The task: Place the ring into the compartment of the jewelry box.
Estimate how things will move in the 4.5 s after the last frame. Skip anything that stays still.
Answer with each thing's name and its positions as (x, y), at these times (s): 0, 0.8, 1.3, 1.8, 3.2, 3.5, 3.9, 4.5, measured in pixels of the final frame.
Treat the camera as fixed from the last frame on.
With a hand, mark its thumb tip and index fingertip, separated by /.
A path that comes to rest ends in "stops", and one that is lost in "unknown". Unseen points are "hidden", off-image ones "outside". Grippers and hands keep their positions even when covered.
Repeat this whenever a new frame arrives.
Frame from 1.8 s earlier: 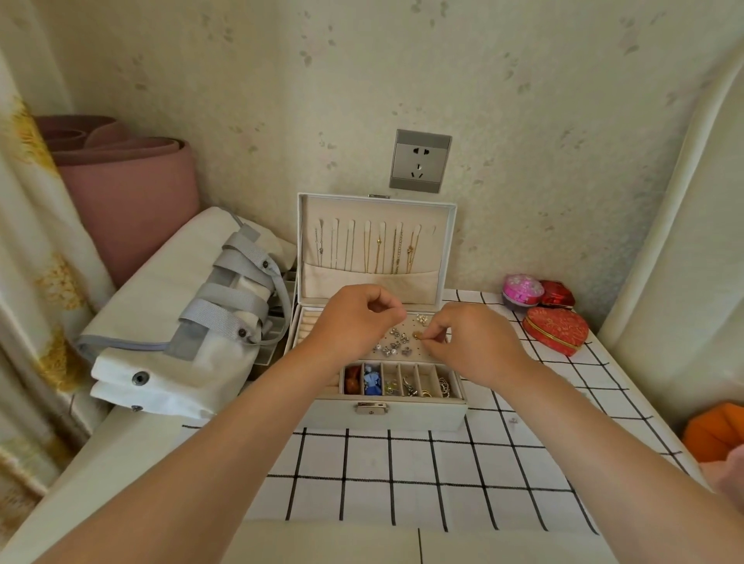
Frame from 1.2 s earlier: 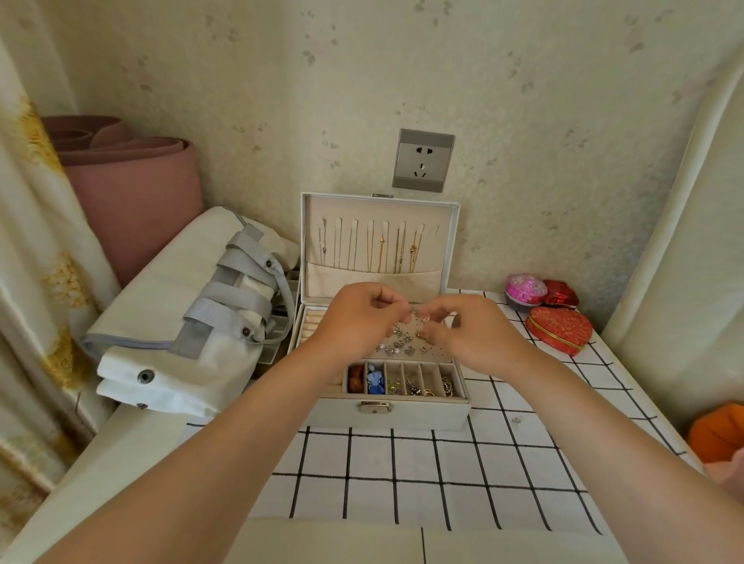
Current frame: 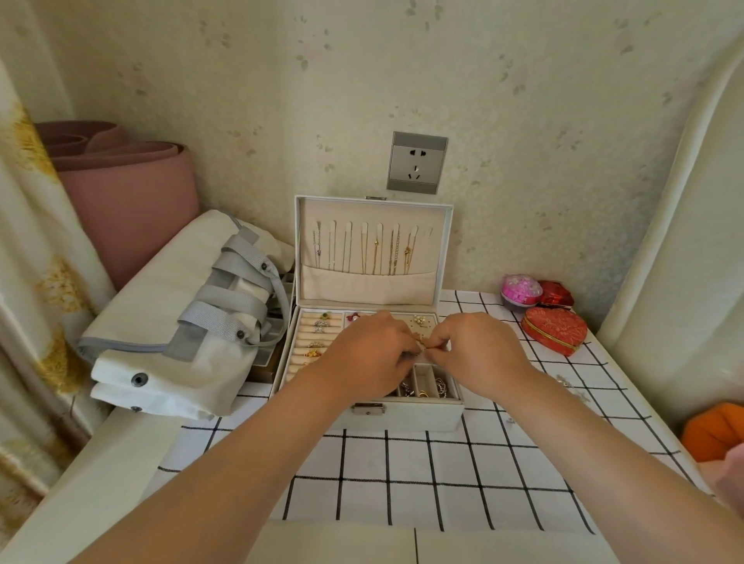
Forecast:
small silver stud earring: hidden hidden hidden (540, 375) (498, 326) (478, 316) (422, 304) (399, 281)
left hand: (415, 353)/(423, 354) (416, 355)/(432, 347) (491, 378)/(500, 368) (548, 391)/(549, 370) (494, 323)/(501, 321) (471, 313)/(482, 312) (421, 307)/(425, 302) (397, 285)/(399, 280)
right hand: (426, 346)/(426, 351) (429, 351)/(428, 347) (504, 417)/(496, 405) (545, 367)/(537, 368) (504, 343)/(497, 342) (486, 324)/(479, 317) (417, 313)/(416, 305) (400, 291)/(398, 282)

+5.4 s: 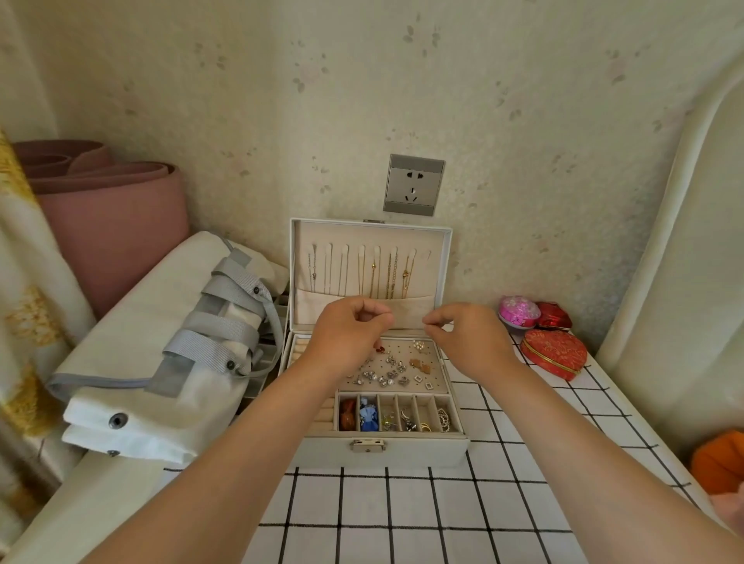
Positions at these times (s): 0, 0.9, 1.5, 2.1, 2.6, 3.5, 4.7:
small silver stud earring: (393, 320) (372, 321) (389, 307) (395, 335) (385, 345) hidden hidden
left hand: (391, 315)/(391, 310) (373, 317)/(375, 315) (386, 299)/(389, 303) (387, 348)/(394, 342) (377, 349)/(389, 336) (435, 351)/(442, 333) (504, 409)/(523, 395)
right hand: (428, 324)/(422, 320) (391, 342)/(381, 340) (385, 313)/(381, 302) (398, 335)/(394, 332) (391, 343)/(389, 345) (496, 349)/(484, 340) (576, 416)/(555, 406)

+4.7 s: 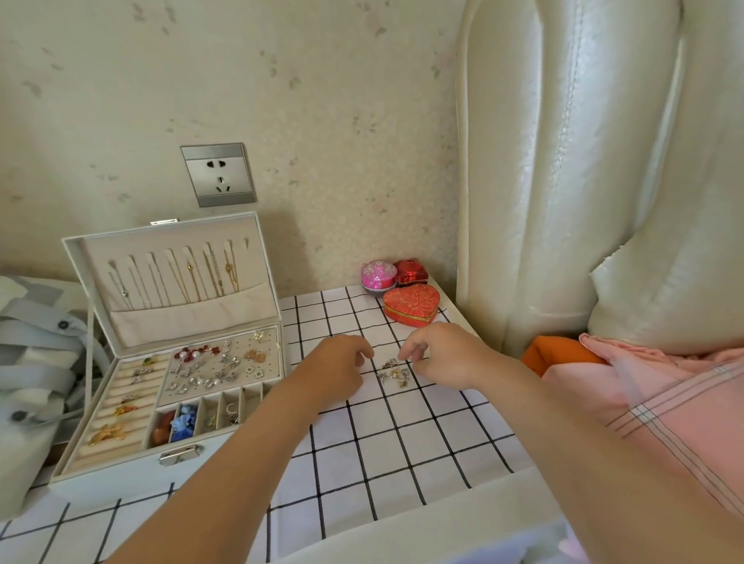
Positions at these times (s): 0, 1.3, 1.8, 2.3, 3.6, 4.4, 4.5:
small silver earring: (382, 376) (382, 376) (338, 378) (247, 371) (217, 315) (267, 314) (269, 315)
left hand: (354, 374)/(372, 356) (339, 332)/(352, 330) (317, 327)/(330, 326) (225, 337)/(239, 330) (213, 327)/(222, 337) (241, 370)/(249, 366) (240, 350)/(251, 340)
right hand: (416, 362)/(399, 358) (368, 363)/(352, 365) (341, 379)/(333, 377) (253, 376)/(245, 366) (225, 312)/(221, 307) (274, 315)/(271, 312) (274, 316)/(273, 312)

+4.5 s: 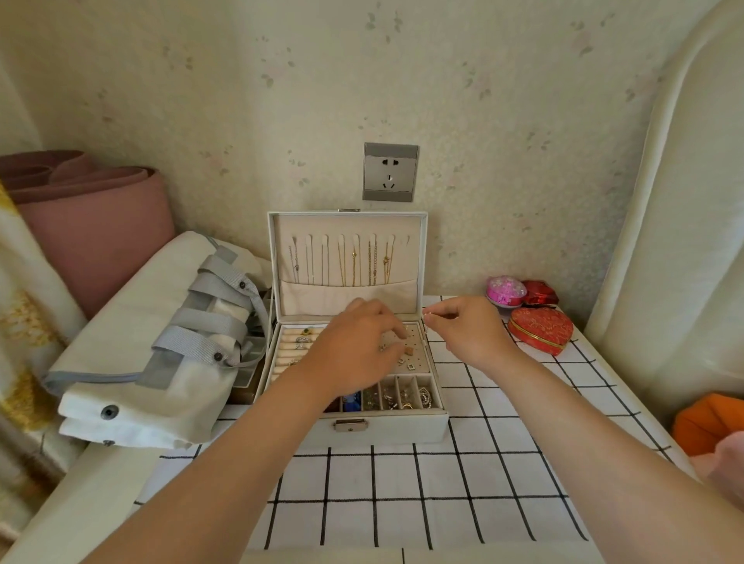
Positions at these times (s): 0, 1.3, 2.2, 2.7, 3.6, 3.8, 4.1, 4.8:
small silver earring: (423, 312) (386, 323) (387, 326) (398, 326) hidden hidden hidden hidden
left hand: (405, 340)/(410, 332) (374, 335)/(384, 322) (374, 337)/(382, 325) (390, 336)/(403, 327) (387, 326)/(399, 312) (446, 329)/(458, 318) (525, 358)/(538, 362) (536, 382)/(543, 369)
right hand: (426, 313)/(422, 310) (394, 324)/(386, 316) (396, 329)/(386, 324) (403, 324)/(396, 324) (435, 315)/(422, 308) (486, 330)/(475, 322) (560, 376)/(548, 370) (558, 381)/(557, 387)

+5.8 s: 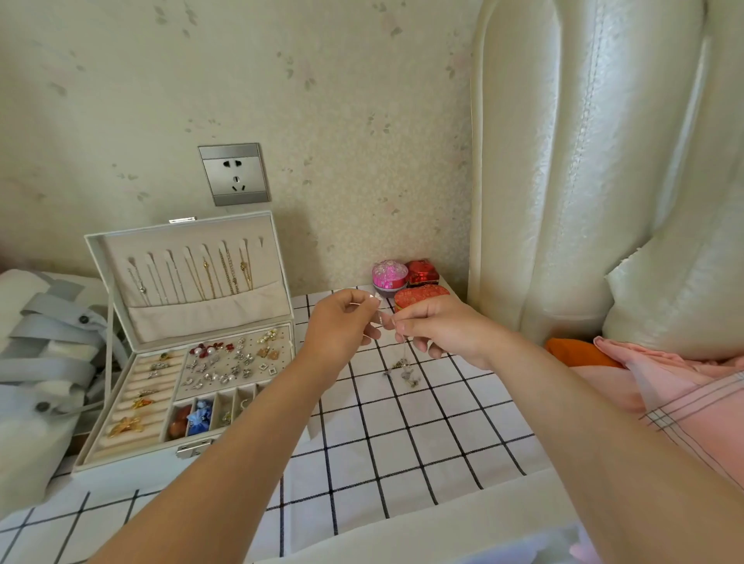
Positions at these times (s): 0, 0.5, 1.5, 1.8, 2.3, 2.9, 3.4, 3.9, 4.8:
thin silver pendant necklace: (382, 322) (357, 336) (350, 340) (353, 310) (359, 317) (318, 273) (260, 244) (258, 243) (267, 269)
left hand: (374, 299)/(379, 307) (334, 318)/(339, 329) (334, 319)/(336, 326) (323, 342)/(318, 348) (352, 316)/(371, 307) (289, 276)/(310, 274) (244, 234)/(249, 253) (239, 238)/(231, 267) (261, 285)/(269, 277)
right hand: (396, 326)/(387, 329) (372, 311)/(369, 330) (354, 317)/(367, 331) (376, 280)/(376, 298) (353, 293)/(355, 315) (332, 244)/(325, 265) (260, 232)/(260, 237) (266, 233)/(270, 241) (275, 298)/(273, 314)

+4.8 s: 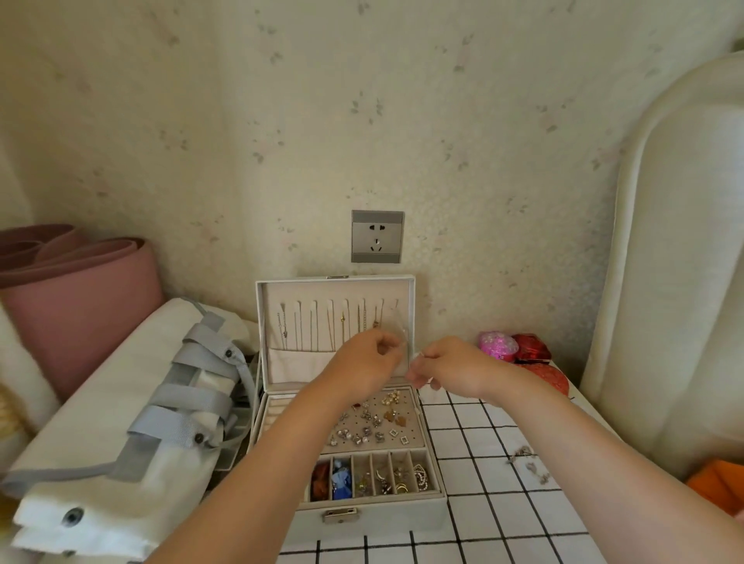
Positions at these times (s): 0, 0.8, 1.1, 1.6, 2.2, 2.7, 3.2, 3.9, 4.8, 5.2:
thin silver pendant necklace: (402, 331) (406, 330) (398, 324) (393, 322) (394, 313) (395, 323) stops
small silver ring: (523, 451) (523, 451) (523, 451) (523, 451) (523, 451) (523, 451) (522, 451) (521, 453) (425, 422) (406, 421)
left hand: (402, 349)/(406, 341) (428, 346)/(433, 349) (391, 333)/(396, 336) (374, 364)/(373, 343) (385, 365)/(379, 348) (446, 374)/(441, 356) (519, 455)/(526, 453) (489, 450)/(499, 451) (401, 416)/(404, 410) (377, 412)/(386, 406)
right hand: (413, 363)/(408, 380) (421, 376)/(411, 375) (405, 339)/(405, 349) (397, 315)/(392, 324) (397, 353)/(380, 354) (463, 375)/(456, 369) (533, 452)/(514, 443) (521, 444)/(512, 432) (422, 428)/(425, 419) (407, 428)/(405, 421)

